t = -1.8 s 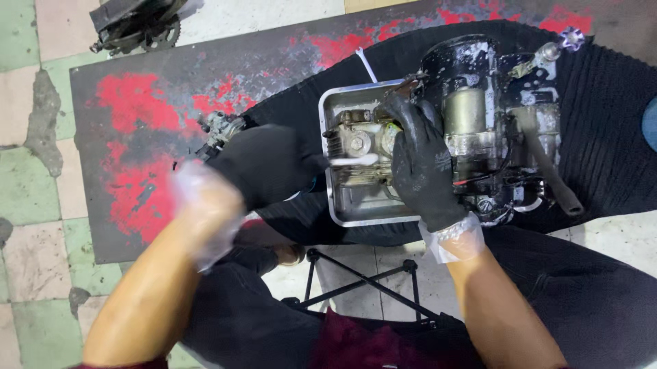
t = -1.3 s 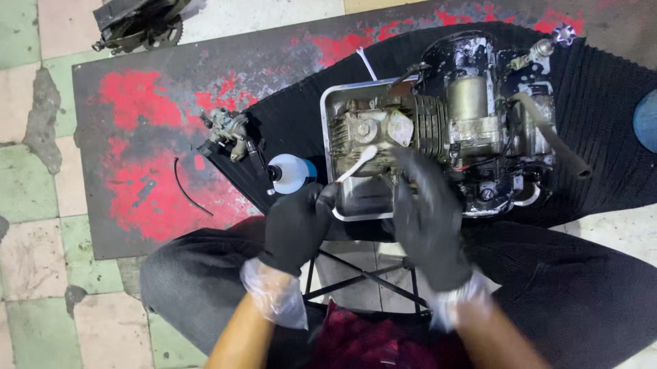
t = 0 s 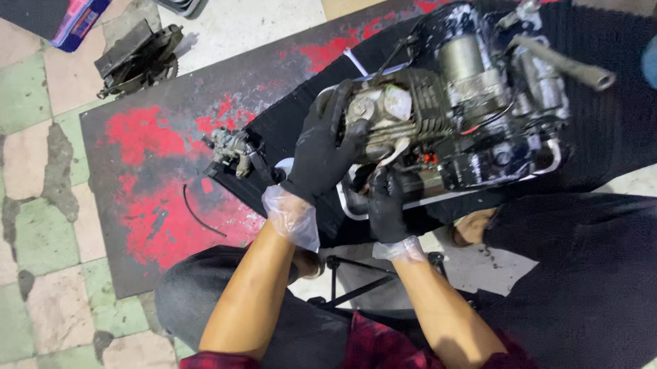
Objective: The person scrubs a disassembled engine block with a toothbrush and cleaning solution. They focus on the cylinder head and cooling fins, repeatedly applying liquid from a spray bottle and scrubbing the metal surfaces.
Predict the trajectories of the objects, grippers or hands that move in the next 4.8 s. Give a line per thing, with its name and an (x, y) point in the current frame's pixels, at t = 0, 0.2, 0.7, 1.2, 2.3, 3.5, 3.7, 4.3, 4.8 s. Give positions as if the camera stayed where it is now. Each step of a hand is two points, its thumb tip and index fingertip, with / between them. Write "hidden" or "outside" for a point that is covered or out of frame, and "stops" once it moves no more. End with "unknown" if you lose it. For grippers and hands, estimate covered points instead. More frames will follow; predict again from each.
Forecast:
right hand: (378, 172)/(369, 179) (376, 174)/(366, 177) (370, 176)/(360, 181) (368, 175)/(359, 186) (373, 171)/(358, 182) (368, 176)/(354, 188) (369, 177)/(360, 180) (381, 169)/(373, 172) (386, 170)/(377, 182)

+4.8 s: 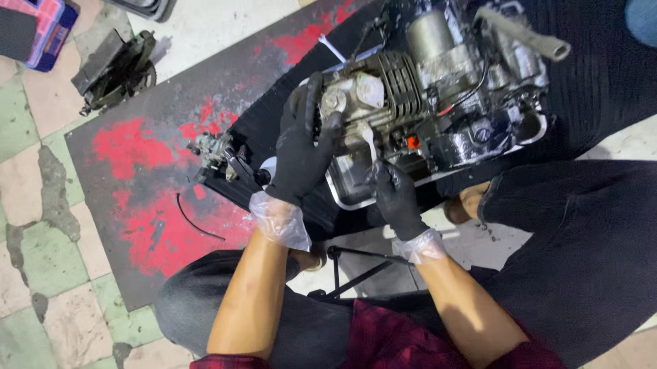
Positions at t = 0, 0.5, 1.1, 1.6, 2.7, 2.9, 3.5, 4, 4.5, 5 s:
white-headed toothbrush: (374, 158) (377, 165) (396, 147) (405, 140) (388, 154) (400, 163) (376, 196) (404, 200) (396, 190) (423, 136)
spray bottle with blue liquid: (267, 169) (267, 169) (267, 169) (267, 169) (267, 169) (267, 169) (292, 189) (316, 235) (302, 231) (295, 186)
left hand: (339, 118)/(316, 74) (340, 118)/(317, 76) (343, 122)/(320, 76) (340, 122)/(322, 78) (339, 120)/(319, 76) (307, 124)/(279, 89) (301, 171)/(266, 147) (346, 196)/(335, 169) (316, 194)/(301, 171) (288, 172)/(262, 153)
right hand: (375, 166)/(368, 178) (377, 175)/(369, 184) (423, 162)/(438, 152) (439, 147)/(450, 143) (411, 156)/(406, 149) (421, 171)/(418, 164) (392, 199)/(408, 193) (412, 203)/(434, 201) (416, 197)/(419, 187) (446, 146)/(459, 149)

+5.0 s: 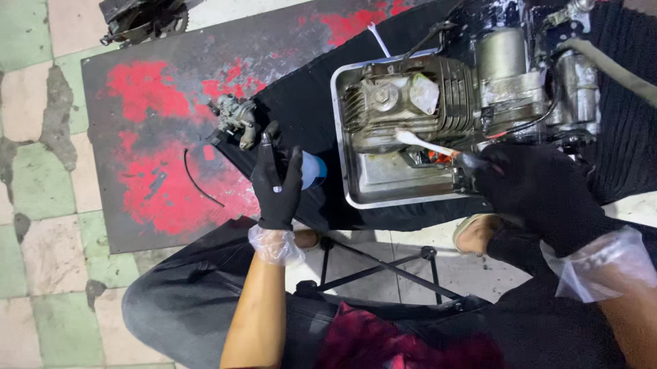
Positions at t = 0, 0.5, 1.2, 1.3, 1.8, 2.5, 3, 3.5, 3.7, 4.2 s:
white-headed toothbrush: (443, 151) (437, 161) (424, 154) (386, 156) (436, 150) (418, 174) (389, 166) (386, 165) (389, 164) (376, 175)
spray bottle with blue liquid: (301, 170) (301, 170) (299, 169) (297, 168) (296, 170) (286, 175) stops
metal engine block: (485, 96) (485, 96) (485, 96) (485, 96) (485, 96) (485, 96) (485, 112) (485, 108) (480, 110) (477, 113)
left hand: (296, 154)/(273, 127) (298, 151)/(274, 124) (299, 149)/(275, 121) (300, 147)/(276, 120) (305, 147)/(279, 118) (308, 190)/(288, 182) (382, 103)/(357, 55) (382, 109)/(360, 63) (383, 102)/(359, 57) (379, 110)/(355, 67)
right hand: (466, 166)/(476, 172) (450, 185)/(454, 171) (436, 166)/(451, 167) (417, 167)/(436, 168) (457, 188)/(462, 164) (425, 202)/(423, 203) (385, 181)/(377, 179) (377, 177)/(363, 186) (378, 179)/(370, 176) (369, 182)/(359, 188)

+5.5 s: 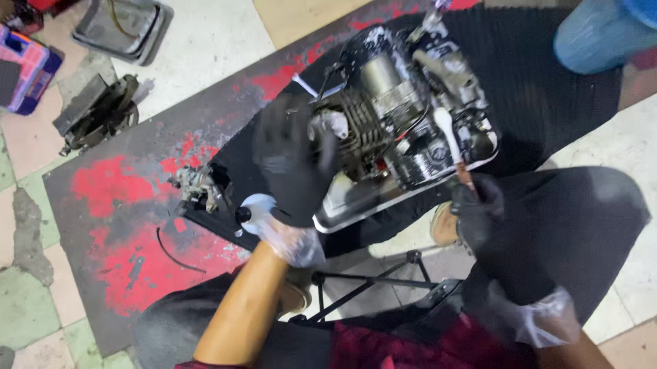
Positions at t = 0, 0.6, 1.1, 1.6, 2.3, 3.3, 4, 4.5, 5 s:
white-headed toothbrush: (459, 162) (465, 132) (423, 137) (424, 146) (406, 134) (399, 151) (410, 145) (400, 135) (410, 153)
metal engine block: (392, 118) (385, 124) (369, 126) (368, 131) (360, 127) (360, 123) (363, 121) (360, 115) (359, 123)
left hand: (335, 132)/(315, 106) (419, 123)/(400, 106) (361, 105)/(359, 70) (359, 102)/(362, 66) (356, 101)/(355, 66) (354, 97)/(353, 61) (359, 104)/(367, 71) stops
right hand: (458, 195)/(452, 188) (489, 155)/(467, 152) (440, 170)/(430, 143) (437, 174)/(429, 144) (419, 170)/(411, 141) (412, 177)/(408, 180) (413, 161)/(410, 173) (412, 157)/(409, 158) (416, 167)/(417, 164)

